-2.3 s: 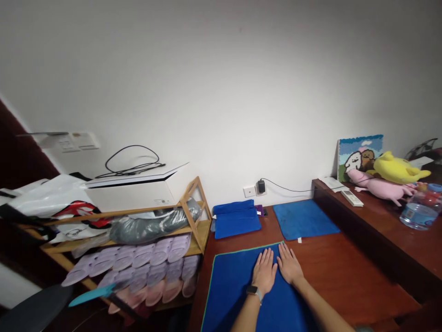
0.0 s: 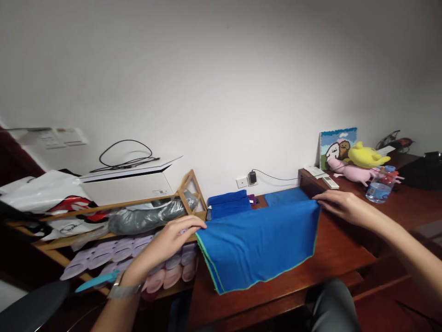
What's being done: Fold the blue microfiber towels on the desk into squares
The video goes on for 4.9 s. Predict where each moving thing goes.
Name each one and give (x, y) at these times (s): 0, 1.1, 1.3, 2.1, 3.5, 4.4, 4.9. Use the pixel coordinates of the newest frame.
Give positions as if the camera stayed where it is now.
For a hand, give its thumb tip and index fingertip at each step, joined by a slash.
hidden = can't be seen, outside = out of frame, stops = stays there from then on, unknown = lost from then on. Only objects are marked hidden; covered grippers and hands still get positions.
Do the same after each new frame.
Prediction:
blue towel with green trim: (261, 243) (288, 170) (287, 178) (288, 205) stops
royal blue microfiber towel: (231, 207) (231, 207) (231, 207) (231, 207) (229, 210) (214, 173) (238, 219)
left hand: (199, 226)/(204, 229) (260, 170)/(260, 170) (264, 186)/(267, 185) (272, 222)/(277, 218) (222, 252)/(226, 241) (222, 251)/(226, 242) unknown
right hand: (320, 205)/(312, 200) (322, 162)/(320, 162) (320, 177)/(317, 178) (322, 213)/(318, 210) (237, 210)/(233, 210) (220, 156)/(218, 146) (262, 161)/(259, 155)

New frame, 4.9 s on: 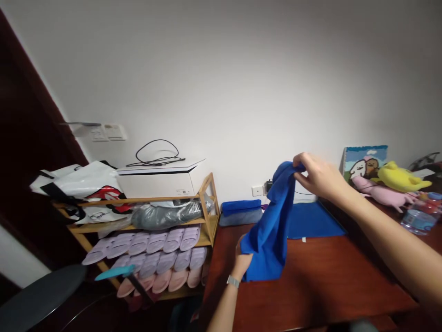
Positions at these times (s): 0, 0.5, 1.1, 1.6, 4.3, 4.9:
royal blue microfiber towel: (271, 231) (295, 254) (331, 286) (345, 299) (318, 307) (278, 252)
right hand: (298, 171)/(294, 166) (349, 191)/(341, 191) (321, 204)/(316, 204) (309, 191)/(305, 191) (389, 259)/(387, 258) (326, 277)/(322, 265)

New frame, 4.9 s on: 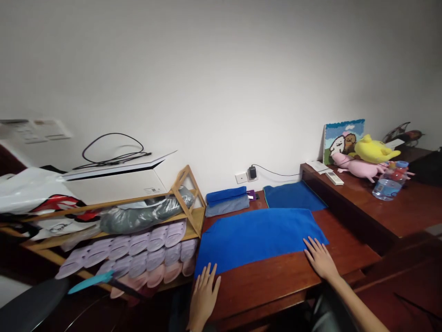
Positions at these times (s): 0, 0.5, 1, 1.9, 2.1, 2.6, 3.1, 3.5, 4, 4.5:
royal blue microfiber towel: (260, 237) (260, 257) (267, 265) (263, 263) stops
left hand: (217, 279)/(216, 265) (208, 297)/(211, 289) (203, 316)/(207, 301) (211, 255)/(212, 245) (212, 254)/(212, 244) (213, 254)/(212, 243) (213, 253)/(211, 242) (213, 252)/(207, 244) stops
right hand: (306, 250)/(303, 240) (322, 262)/(320, 251) (328, 268)/(326, 253) (318, 251)/(315, 240) (295, 239)/(293, 230) (262, 237)/(262, 227) (305, 224)/(307, 216) (308, 225)/(310, 218) (219, 255)/(220, 242) (286, 230)/(287, 221)

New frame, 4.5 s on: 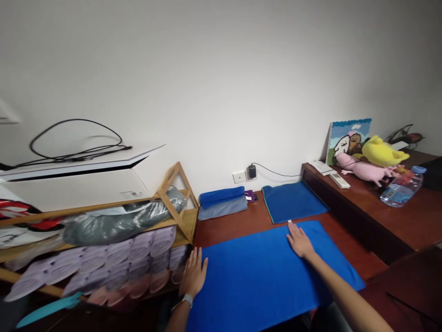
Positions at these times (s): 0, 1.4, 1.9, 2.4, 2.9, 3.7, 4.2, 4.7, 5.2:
right hand: (287, 235)/(289, 224) (242, 253)/(243, 239) (311, 229)/(314, 221) (298, 227)/(301, 219) (225, 261)/(226, 245) (312, 229)/(313, 222) (215, 268)/(218, 252) (307, 232)/(308, 223) (313, 231)/(315, 224)

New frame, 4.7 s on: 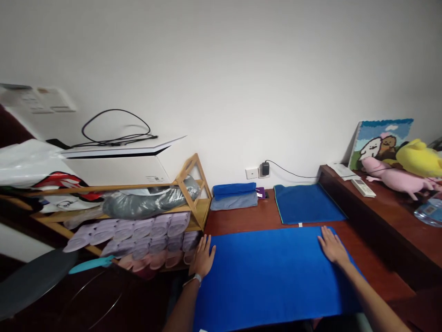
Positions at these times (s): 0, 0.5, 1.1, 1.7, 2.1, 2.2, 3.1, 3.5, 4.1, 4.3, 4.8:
left hand: (213, 246)/(209, 236) (213, 247)/(210, 236) (213, 281)/(217, 262) (216, 278)/(216, 260) (214, 273)/(216, 257) (214, 264)/(215, 250) (221, 250)/(219, 235) stops
right hand: (317, 237)/(320, 228) (325, 237)/(328, 230) (215, 282)/(216, 262) (339, 273)/(340, 258) (345, 270)/(346, 256) (323, 263)/(323, 247) (321, 236)/(324, 227) (325, 235)/(328, 228) (254, 262)/(254, 245) (302, 239)/(303, 228) (330, 235)/(331, 226)

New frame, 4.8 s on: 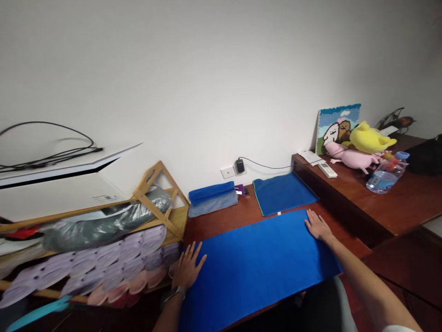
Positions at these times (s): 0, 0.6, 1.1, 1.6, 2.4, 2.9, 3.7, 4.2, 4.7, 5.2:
royal blue microfiber towel: (256, 266) (256, 266) (256, 266) (256, 266) (261, 247) (257, 253) (213, 303) (214, 300) (212, 296) (187, 312)
right hand: (306, 219)/(307, 211) (234, 254)/(234, 239) (303, 216)/(304, 208) (302, 214)/(301, 206) (307, 209)/(302, 205) (303, 205)/(300, 205) (186, 254)/(184, 254) (187, 259)/(182, 260) (184, 254)/(185, 253) (195, 229)/(203, 222)

